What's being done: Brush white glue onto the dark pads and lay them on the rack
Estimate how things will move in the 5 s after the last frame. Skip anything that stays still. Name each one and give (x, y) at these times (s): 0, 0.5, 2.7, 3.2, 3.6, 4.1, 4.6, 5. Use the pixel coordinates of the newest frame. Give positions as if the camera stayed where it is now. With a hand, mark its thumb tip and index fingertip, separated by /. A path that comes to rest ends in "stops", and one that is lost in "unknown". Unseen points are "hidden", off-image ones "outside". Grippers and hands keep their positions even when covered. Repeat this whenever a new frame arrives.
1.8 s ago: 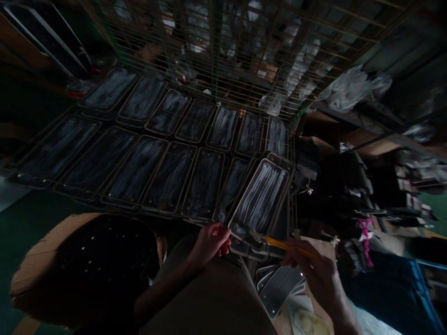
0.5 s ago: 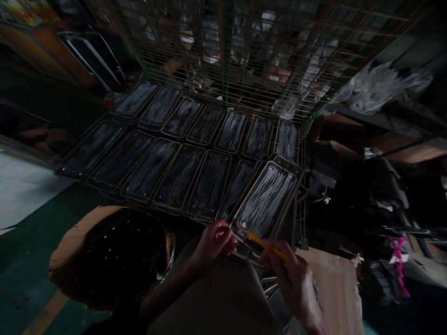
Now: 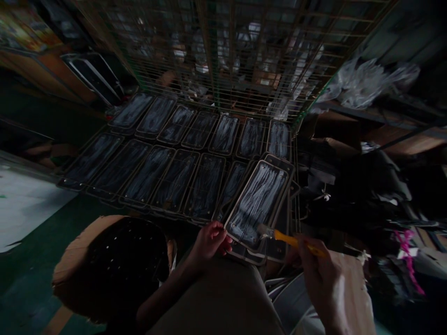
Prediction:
yellow-handled glue brush: (288, 240) (293, 197) hidden hidden hidden (300, 173) (280, 206) (276, 222)
dark rectangular pad: (257, 204) (258, 208) (181, 118) (181, 121) stops
dark rectangular pad: hidden hidden (252, 139) (252, 139) (252, 139) (262, 188) stops
left hand: (230, 229)/(225, 233) (237, 232)/(229, 233) (163, 124)/(160, 125) (162, 127)/(159, 128) (207, 175)/(206, 178) (242, 205)/(235, 201) (242, 205)/(236, 203) (242, 210)/(236, 206)
right hand: (301, 249)/(297, 240) (300, 206)/(295, 198) unknown

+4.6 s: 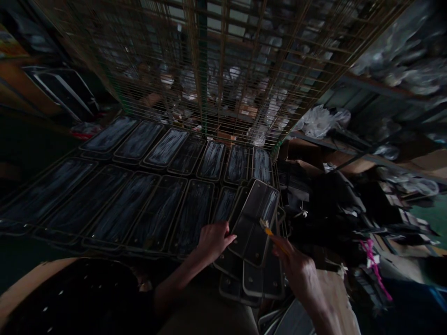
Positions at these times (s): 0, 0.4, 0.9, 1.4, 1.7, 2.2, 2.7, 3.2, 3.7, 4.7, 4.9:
yellow-handled glue brush: (272, 236) (271, 255) (278, 195) (261, 245) (273, 193) (253, 236) (259, 249) (280, 268) (281, 256) (297, 219) (289, 213)
dark rectangular pad: (254, 222) (255, 222) (252, 222) (252, 223) (250, 223) (249, 221) (254, 229) (258, 230) (261, 234) stops
left hand: (234, 236)/(228, 234) (235, 241)/(228, 238) (233, 239)/(228, 237) (232, 239)/(228, 238) (232, 239)/(228, 240) (231, 238)/(227, 240) (230, 239)/(228, 242) (229, 240)/(228, 243) (228, 242)/(230, 240) stops
right hand: (279, 248)/(272, 238) (286, 253)/(276, 249) (282, 200)/(279, 196) (272, 245)/(263, 240) (275, 196)/(272, 193) (260, 248)/(254, 240) (271, 265)/(264, 256) (295, 283)/(288, 270) (289, 264)/(284, 258) (304, 226)/(301, 222) (298, 216)/(293, 213)

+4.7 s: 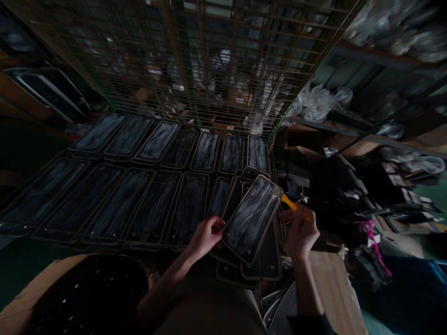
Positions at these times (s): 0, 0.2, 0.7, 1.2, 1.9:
yellow-handled glue brush: (291, 204) (283, 199) (285, 198) (268, 253) (241, 237)
right hand: (297, 210)/(295, 206) (291, 201)/(287, 198) (287, 204)/(286, 198) (286, 259)/(281, 252) (252, 246)/(247, 236)

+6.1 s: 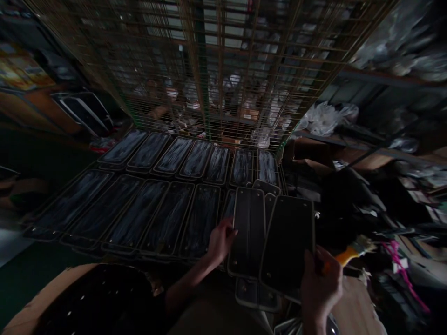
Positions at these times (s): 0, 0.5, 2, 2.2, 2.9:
yellow-handled glue brush: (346, 256) (378, 270) (322, 242) (332, 259) outside
dark rectangular pad: (288, 247) (304, 241) (258, 236) stops
dark rectangular pad: (248, 232) (249, 232) (258, 233) (260, 232) hidden
left hand: (234, 232)/(236, 218) (239, 228)/(242, 211) (252, 218)/(254, 207) (249, 220)/(252, 210) unknown
right hand: (308, 252)/(319, 251) (325, 254)/(349, 253) (300, 248)/(301, 234) (317, 277)/(318, 258) outside

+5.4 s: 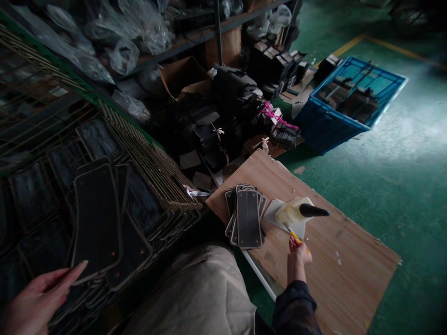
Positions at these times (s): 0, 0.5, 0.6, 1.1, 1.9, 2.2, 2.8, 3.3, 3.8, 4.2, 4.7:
yellow-handled glue brush: (296, 238) (257, 229) (245, 226) (143, 201) (37, 205) (16, 288) (26, 202) outside (17, 228) (12, 281) (37, 189)
dark rectangular pad: hidden (94, 222) (95, 220) (70, 233) (63, 233) (49, 237) (50, 237) (48, 237) (52, 237) (48, 235) (61, 233)

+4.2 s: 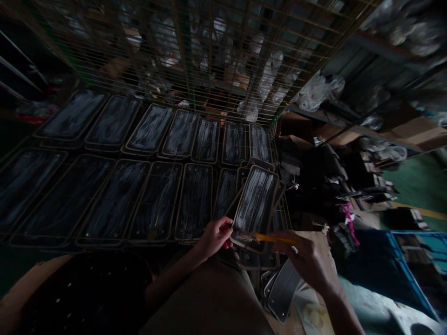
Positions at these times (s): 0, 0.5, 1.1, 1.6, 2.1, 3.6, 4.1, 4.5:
yellow-handled glue brush: (269, 238) (285, 185) (278, 254) (273, 218) (283, 217) (273, 255) (288, 244) (306, 218)
dark rectangular pad: (255, 206) (255, 208) (256, 208) (256, 207) (257, 209) (256, 206) (257, 212) (271, 207)
left hand: (235, 230)/(234, 225) (234, 229)/(234, 224) (237, 228)/(234, 224) (235, 229)/(234, 223) (236, 228)/(235, 223) (237, 229)/(237, 225) (238, 235)/(237, 223) (246, 222)/(247, 218)
right hand: (280, 241)/(272, 236) (288, 191)/(284, 185) (290, 262)/(280, 252) (282, 226)/(275, 219) (295, 223)/(287, 217) (283, 263)/(279, 251) (300, 251)/(298, 241) (303, 232)/(303, 221)

